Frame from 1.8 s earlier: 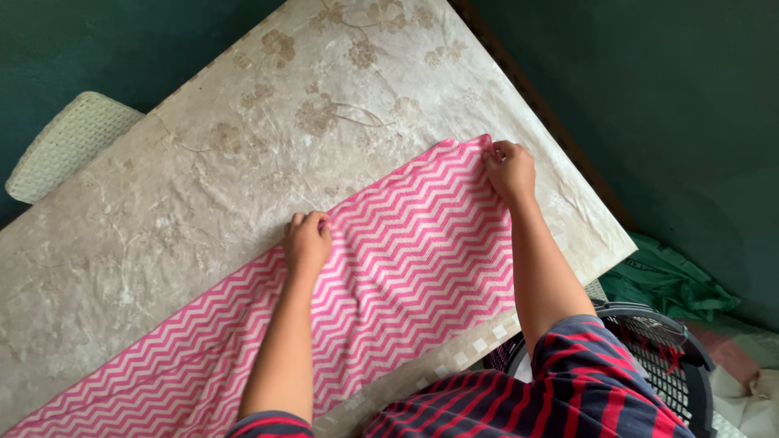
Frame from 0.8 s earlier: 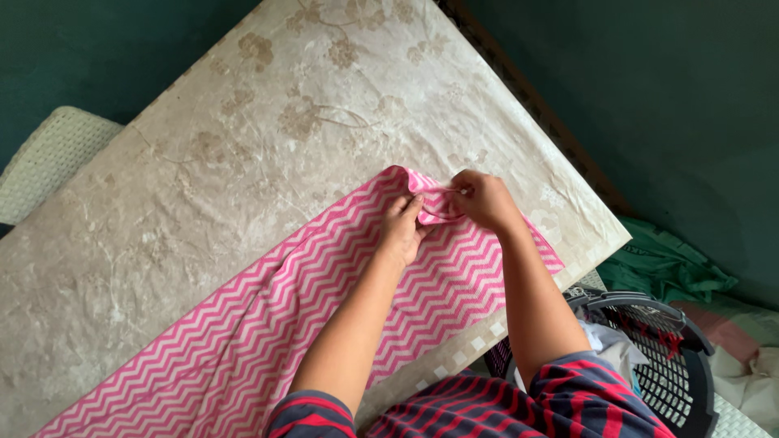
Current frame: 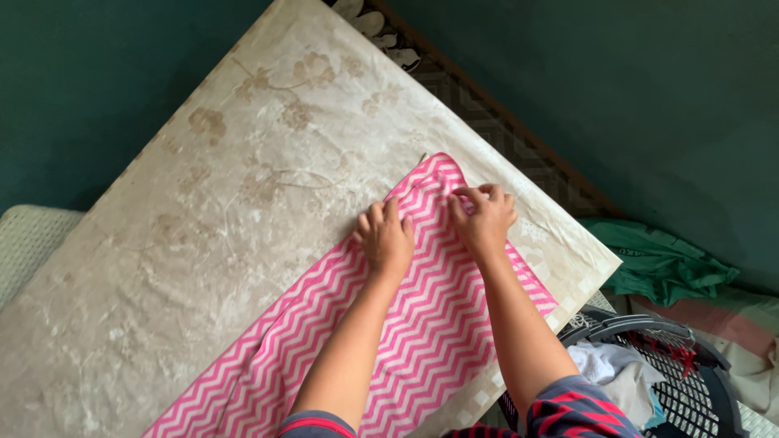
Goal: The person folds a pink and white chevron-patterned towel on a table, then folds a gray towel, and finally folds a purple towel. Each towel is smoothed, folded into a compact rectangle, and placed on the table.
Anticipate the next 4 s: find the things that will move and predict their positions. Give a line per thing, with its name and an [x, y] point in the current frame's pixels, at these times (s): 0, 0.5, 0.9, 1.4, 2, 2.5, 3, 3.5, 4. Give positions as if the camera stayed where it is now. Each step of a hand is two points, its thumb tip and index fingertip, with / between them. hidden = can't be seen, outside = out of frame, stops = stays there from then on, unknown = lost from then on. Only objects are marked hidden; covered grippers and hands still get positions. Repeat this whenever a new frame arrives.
pink and white chevron towel: [310, 359] [328, 351] [300, 362] [242, 412] [262, 377] [232, 409] [213, 410] [208, 414] [192, 434]
left hand: [409, 220]/[397, 201] [388, 193]/[383, 191] [407, 279]/[403, 261] [308, 394]/[289, 379] outside outside outside outside outside
right hand: [450, 199]/[457, 194] [445, 186]/[450, 180] [430, 175]/[439, 163] [361, 352]/[347, 335] [185, 419]/[189, 410] [168, 424]/[173, 411] [130, 407]/[102, 393] outside outside

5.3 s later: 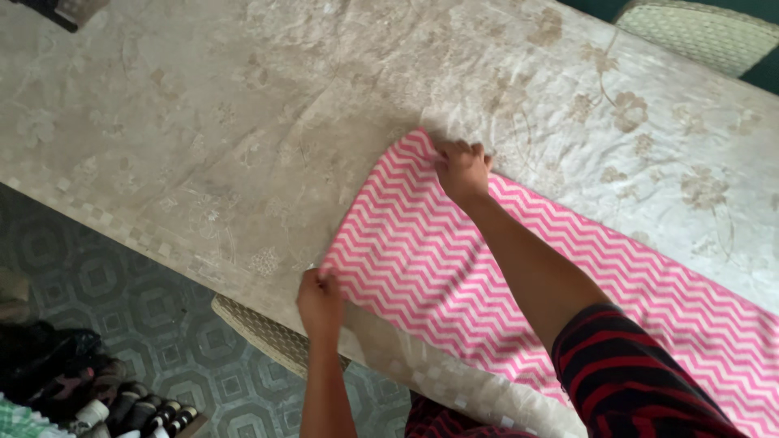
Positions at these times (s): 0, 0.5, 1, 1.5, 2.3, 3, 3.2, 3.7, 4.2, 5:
pink and white chevron towel: [578, 310] [612, 328] [613, 367] [608, 367] [652, 405] [666, 390] [666, 391] [702, 415] [685, 400] [666, 404]
left hand: [328, 274]/[322, 278] [394, 296]/[370, 277] [538, 414]/[555, 391] outside outside outside/[766, 432] [748, 414]/[769, 389] [744, 389]/[735, 375] outside outside
right hand: [438, 167]/[438, 152] [465, 278]/[470, 250] outside/[658, 431] outside outside outside outside outside outside outside

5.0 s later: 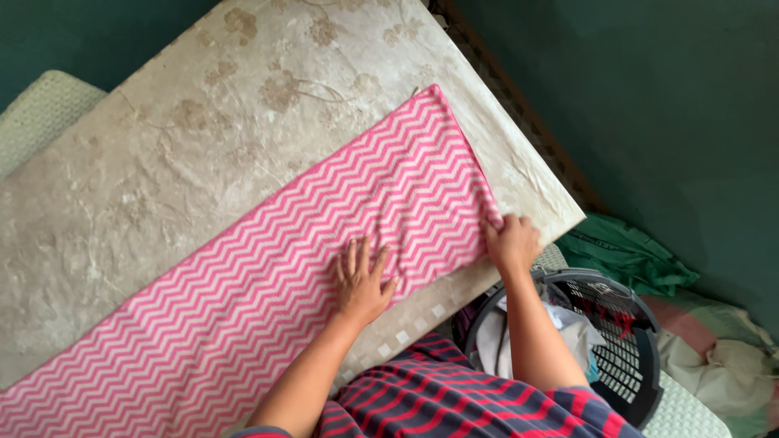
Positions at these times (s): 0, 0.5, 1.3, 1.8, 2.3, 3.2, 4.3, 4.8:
pink and white chevron towel: [243, 310] [261, 314] [183, 398] [159, 405] [162, 419] [174, 434] [156, 434] [136, 428]
left hand: [398, 281]/[387, 245] [399, 306]/[388, 272] [229, 376]/[236, 360] [158, 398]/[167, 383] outside/[152, 413] outside outside outside
right hand: [485, 222]/[507, 223] [507, 207]/[518, 206] outside/[237, 433] [315, 397]/[316, 367] [335, 365]/[334, 357] [357, 396]/[354, 391] outside outside/[101, 426]

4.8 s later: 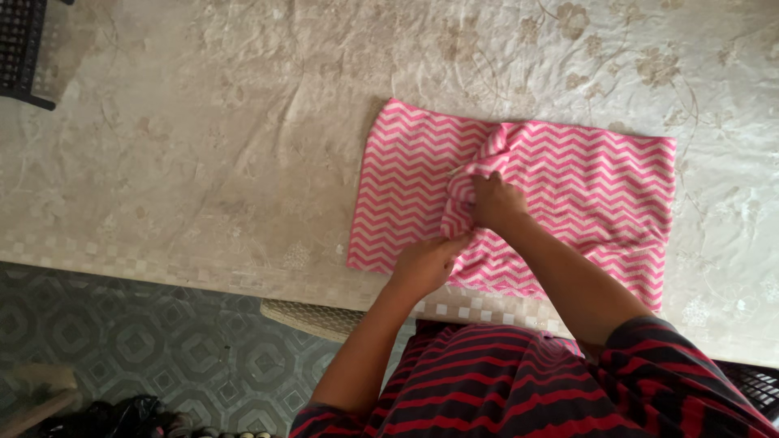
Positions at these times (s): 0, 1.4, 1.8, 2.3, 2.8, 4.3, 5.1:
pink and white chevron towel: [511, 207] [489, 220] [402, 159] [482, 203] [508, 206] [499, 218] [511, 215]
left hand: [448, 258]/[472, 232] [355, 278]/[342, 264] [423, 319]/[404, 317] [616, 304]/[619, 301] [619, 318]/[614, 297] [616, 322]/[610, 322] [633, 336]/[627, 314]
right hand: [469, 212]/[478, 181] [382, 144]/[381, 135] [466, 1]/outside [664, 181]/[664, 168] [645, 210]/[644, 205] [628, 173]/[636, 161] [655, 170]/[660, 166]

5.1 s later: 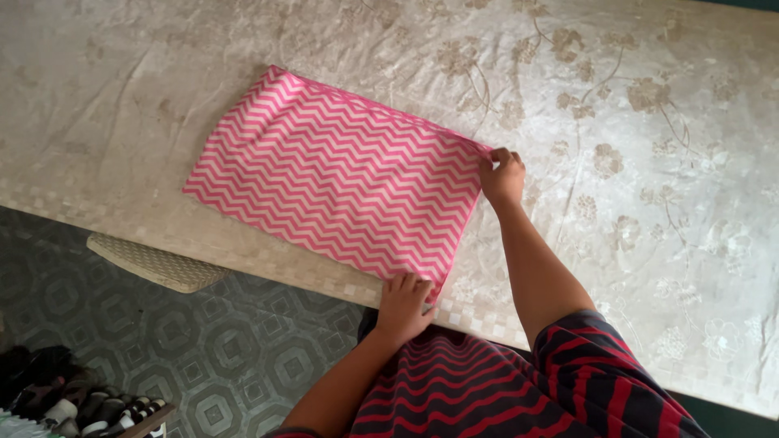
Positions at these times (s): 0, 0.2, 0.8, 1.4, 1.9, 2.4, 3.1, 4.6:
pink and white chevron towel: [341, 183] [337, 177] [342, 179] [339, 179] [503, 245] [503, 238] [488, 212] [456, 187]
left hand: [431, 311]/[428, 289] [428, 295]/[427, 285] [431, 302]/[435, 276] [392, 294]/[394, 276] [595, 379]/[618, 366] [497, 285]/[500, 249] [471, 220]/[469, 203] [397, 182]/[402, 166]
right hand: [484, 159]/[490, 156] [471, 154]/[478, 153] [470, 167]/[491, 150] [439, 93]/[447, 82] [660, 248]/[664, 245] [610, 332]/[644, 349] [580, 246]/[598, 223] [464, 290]/[475, 261]

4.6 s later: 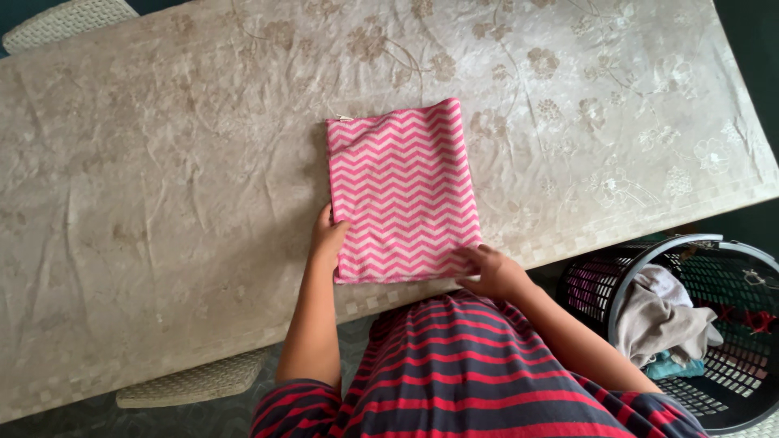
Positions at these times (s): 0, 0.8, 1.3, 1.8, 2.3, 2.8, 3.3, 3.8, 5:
pink and white chevron towel: [403, 195] [397, 196] [400, 193] [394, 187] [396, 223] [390, 187] [391, 191] stops
left hand: [350, 222]/[346, 204] [334, 157]/[318, 149] [377, 191]/[362, 163] [346, 255]/[320, 251] [345, 294]/[336, 269] [330, 196]/[327, 193] [329, 181]/[319, 177] [324, 160]/[322, 170] [340, 180]/[326, 160]
right hand: [464, 282]/[459, 250] [434, 182]/[444, 147] [426, 166]/[444, 131] [472, 259]/[454, 231] [484, 282]/[461, 268] [448, 148]/[449, 157] [436, 153]/[446, 139] [435, 136]/[444, 140] [419, 160]/[429, 133]

